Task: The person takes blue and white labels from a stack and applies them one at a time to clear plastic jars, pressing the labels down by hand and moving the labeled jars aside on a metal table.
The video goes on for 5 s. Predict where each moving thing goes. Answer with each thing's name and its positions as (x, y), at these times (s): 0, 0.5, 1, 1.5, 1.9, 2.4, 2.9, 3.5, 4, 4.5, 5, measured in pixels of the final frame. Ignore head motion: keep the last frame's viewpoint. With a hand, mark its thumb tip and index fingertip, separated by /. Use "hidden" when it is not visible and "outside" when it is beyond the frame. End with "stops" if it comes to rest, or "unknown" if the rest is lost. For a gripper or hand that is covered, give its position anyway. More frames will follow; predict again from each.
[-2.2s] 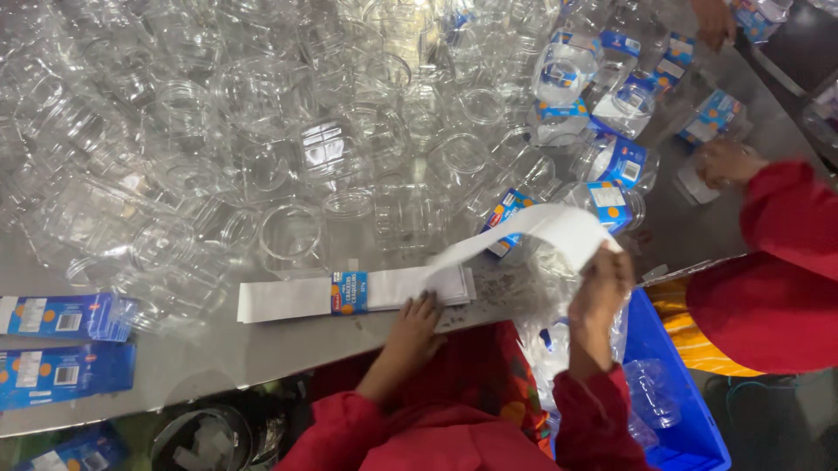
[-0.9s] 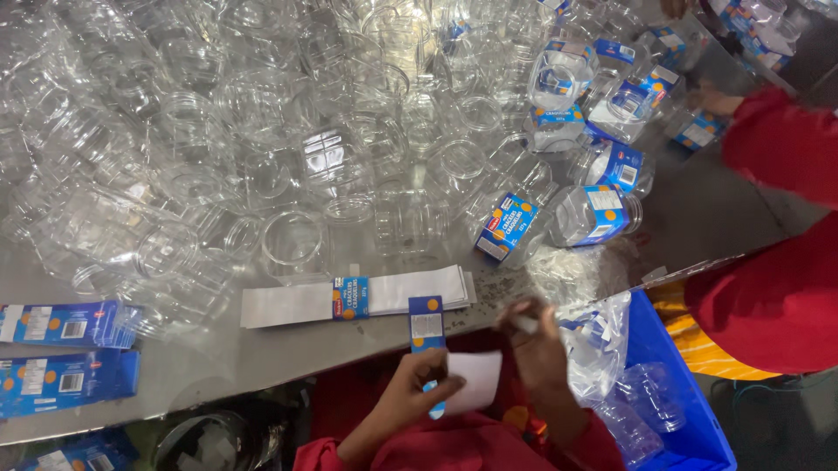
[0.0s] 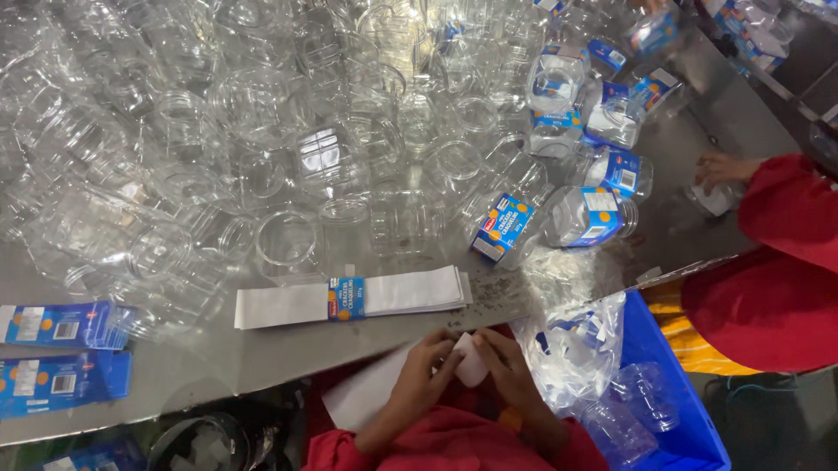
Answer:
blue and white cracker label: (406, 377) (412, 369) (442, 362) (431, 375) (462, 379) (479, 365) (538, 313) (480, 395) (457, 319) (476, 329) (473, 329)
clear plastic jar: (333, 170) (333, 170) (333, 170) (333, 170) (333, 170) (392, 283) (438, 370) (455, 388) (467, 328) (455, 336) (452, 340)
left hand: (462, 358)/(463, 349) (460, 359)/(460, 350) (456, 356)/(454, 346) (418, 312)/(432, 347) (377, 251)/(364, 217) (410, 310)/(378, 269) (431, 373)/(413, 314) (439, 404)/(432, 329) (422, 343)/(423, 321) (466, 375)/(453, 363) (461, 379)/(449, 362)
right hand: (474, 343)/(470, 347) (464, 351)/(460, 346) (519, 323)/(512, 320) (564, 327)/(556, 308) (483, 371)/(474, 372) (500, 349)/(494, 347) (551, 316)/(545, 308) (490, 378)/(496, 367) (487, 383)/(480, 339) (496, 348)/(499, 342) (487, 330)/(506, 300)

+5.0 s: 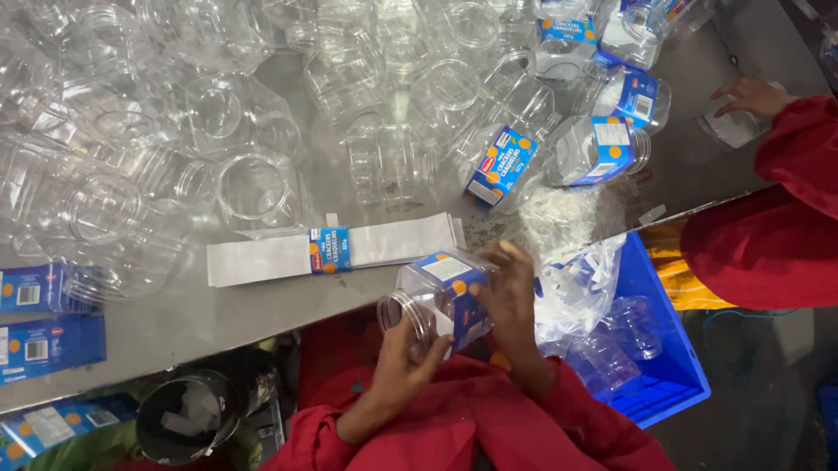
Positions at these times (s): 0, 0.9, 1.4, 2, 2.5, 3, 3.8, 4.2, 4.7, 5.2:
blue and white cracker label: (458, 290) (536, 172) stops
clear plastic jar: (436, 302) (535, 174) stops
blue and white cracker label: hidden hidden hidden (339, 251) (349, 247) (395, 228) (607, 233) (461, 334) (445, 340) (436, 343)
left hand: (445, 340)/(433, 323) (424, 263)/(400, 224) (424, 266)/(400, 226) (423, 263)/(401, 221) (434, 280)/(440, 259) (443, 286)/(434, 241) (396, 242)/(391, 237) (456, 328)/(447, 318) (443, 325)/(440, 317) (439, 320)/(437, 314)
right hand: (473, 290)/(494, 258) (484, 219)/(486, 198) (437, 235)/(442, 227) (453, 220)/(455, 221) (465, 210)/(465, 216) (526, 195)/(522, 193) (655, 297)/(625, 301) (458, 306)/(460, 300) (461, 298)/(456, 300) (447, 313)/(445, 311)

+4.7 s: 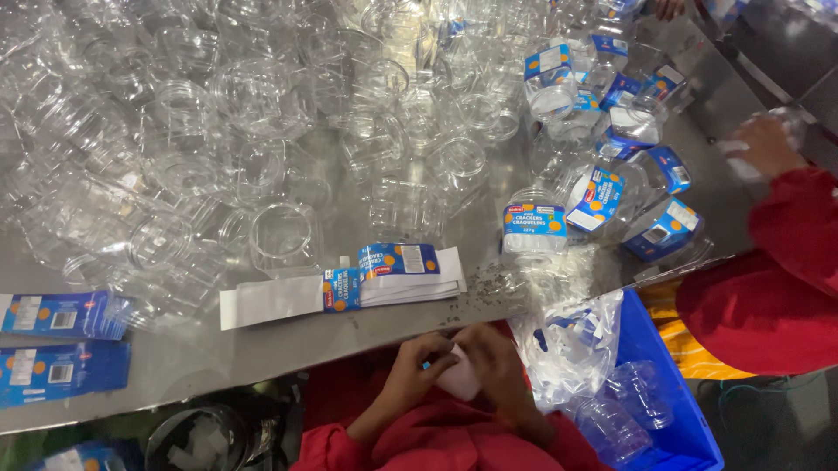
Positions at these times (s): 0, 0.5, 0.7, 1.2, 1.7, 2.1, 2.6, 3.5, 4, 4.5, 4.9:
blue and white cracker label: (456, 373) (447, 375) (456, 368) (457, 365) (366, 324) (385, 334) (383, 368) (444, 368) (477, 385) (494, 367) (490, 342)
clear plastic jar: (406, 207) (406, 207) (406, 207) (406, 207) (406, 207) (406, 207) (406, 207) (406, 207) (406, 207) (404, 198) (410, 263)
left hand: (454, 358)/(451, 350) (450, 353)/(448, 347) (451, 361)/(447, 351) (450, 362)/(447, 354) (285, 301)/(278, 289) (446, 346)/(444, 335) (445, 345)/(448, 333) (460, 307)/(469, 327) (415, 224)/(439, 205) (408, 224)/(394, 209) (425, 308)/(396, 263)
right hand: (471, 331)/(467, 334) (459, 345)/(456, 344) (487, 319)/(477, 327) (515, 301)/(501, 313) (467, 359)/(465, 354) (460, 335)/(458, 334) (452, 336)/(448, 327) (519, 330)/(517, 316) (509, 374)/(500, 371) (520, 357)/(514, 345) (514, 329)/(507, 319)

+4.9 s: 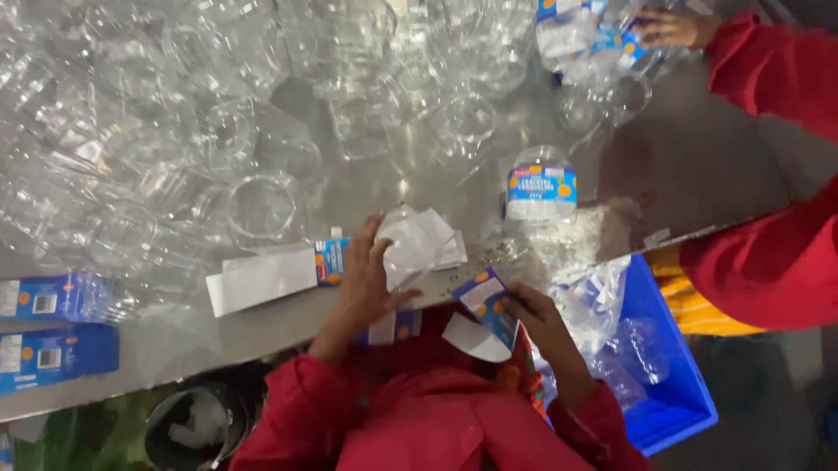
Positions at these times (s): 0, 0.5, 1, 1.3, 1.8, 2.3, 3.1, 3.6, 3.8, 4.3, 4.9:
blue and white cracker label: (484, 318) (513, 317) (464, 376) (463, 377) (489, 372) (468, 373) (441, 279) (450, 298) (453, 297) (727, 168) (727, 168)
clear plastic jar: (399, 245) (394, 257) (442, 360) (441, 362) (439, 363) (444, 363) (458, 286) (428, 309) (431, 309) (731, 174) (731, 174)
blue and white cracker label: (393, 307) (393, 307) (393, 307) (393, 307) (393, 307) (393, 307) (393, 307) (393, 307) (393, 307) (396, 290) (418, 306)
left hand: (417, 287)/(386, 240) (399, 283)/(355, 233) (428, 348)/(417, 299) (428, 376)/(420, 305) (423, 345)/(419, 309) (422, 356)/(423, 308) (402, 308)/(401, 286) (428, 342)/(425, 329) (436, 348)/(431, 340) (411, 319)/(386, 282) (417, 308)/(394, 276)
right hand: (509, 304)/(502, 294) (539, 303)/(536, 293) (472, 357)/(478, 345) (466, 358)/(471, 345) (502, 354)/(503, 351) (480, 348)/(482, 347) (480, 312)/(477, 286) (472, 313)/(477, 303) (472, 305)/(490, 275) (500, 240)/(527, 204) (460, 284)/(460, 268)

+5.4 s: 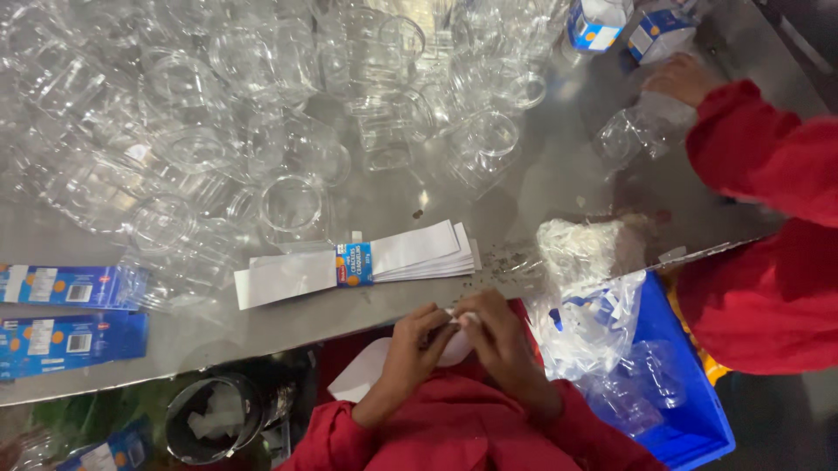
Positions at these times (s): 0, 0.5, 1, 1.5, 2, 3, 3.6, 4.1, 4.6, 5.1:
blue and white cracker label: (399, 360) (405, 365) (455, 327) (388, 301) (405, 353) (449, 324) (514, 313) (526, 310) (466, 366) (456, 339)
clear plastic jar: (295, 211) (295, 211) (295, 211) (295, 211) (295, 211) (295, 211) (375, 253) (434, 313) (454, 358) (457, 345)
left hand: (454, 328)/(456, 318) (457, 334)/(453, 327) (448, 333)/(443, 308) (353, 289)/(322, 269) (458, 327)/(459, 317) (384, 255)/(369, 240) (391, 298)/(373, 265) (423, 314)/(398, 260) (435, 349)/(434, 303) (430, 363)/(425, 310)
right hand: (463, 317)/(461, 311) (484, 312)/(480, 309) (482, 321)/(468, 306) (474, 312)/(474, 311) (464, 319)/(463, 309) (474, 325)/(464, 310) (535, 307)/(531, 298) (548, 306)/(545, 295) (478, 356)/(485, 345) (492, 357)/(483, 318)

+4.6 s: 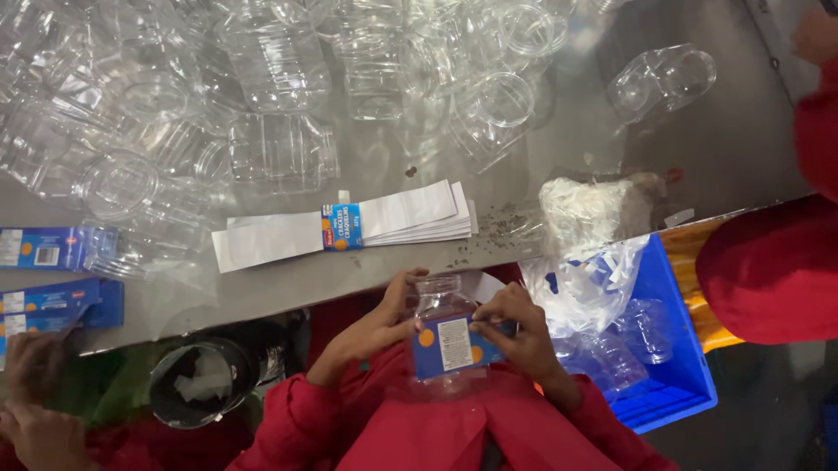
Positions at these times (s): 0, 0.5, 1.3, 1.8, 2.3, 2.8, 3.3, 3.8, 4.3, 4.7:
blue and white cracker label: (458, 344) (448, 313) (469, 257) (462, 203) (504, 173) (497, 192) stops
clear plastic jar: (445, 334) (448, 319) (443, 283) (450, 222) (531, 172) (519, 182) stops
blue and white cracker label: hidden hidden (483, 313) (463, 309) (510, 299) (464, 320) (457, 327) (457, 298) (448, 332) (463, 313)
left hand: (425, 322)/(425, 272) (420, 333)/(416, 278) (460, 324)/(447, 311) (453, 275)/(449, 264) (523, 250)/(542, 219) (455, 307)/(451, 296) (460, 312)/(456, 300) (448, 300)/(453, 271) (455, 306)/(458, 295) (454, 309)/(440, 309)
right hand: (470, 328)/(477, 317) (484, 328)/(476, 288) (491, 295)/(501, 282) (478, 317)/(469, 317) (523, 302)/(510, 299) (486, 286)/(474, 276) (469, 288)/(470, 284) (477, 279)/(479, 274) (461, 296)/(459, 288) (530, 250)/(512, 255)

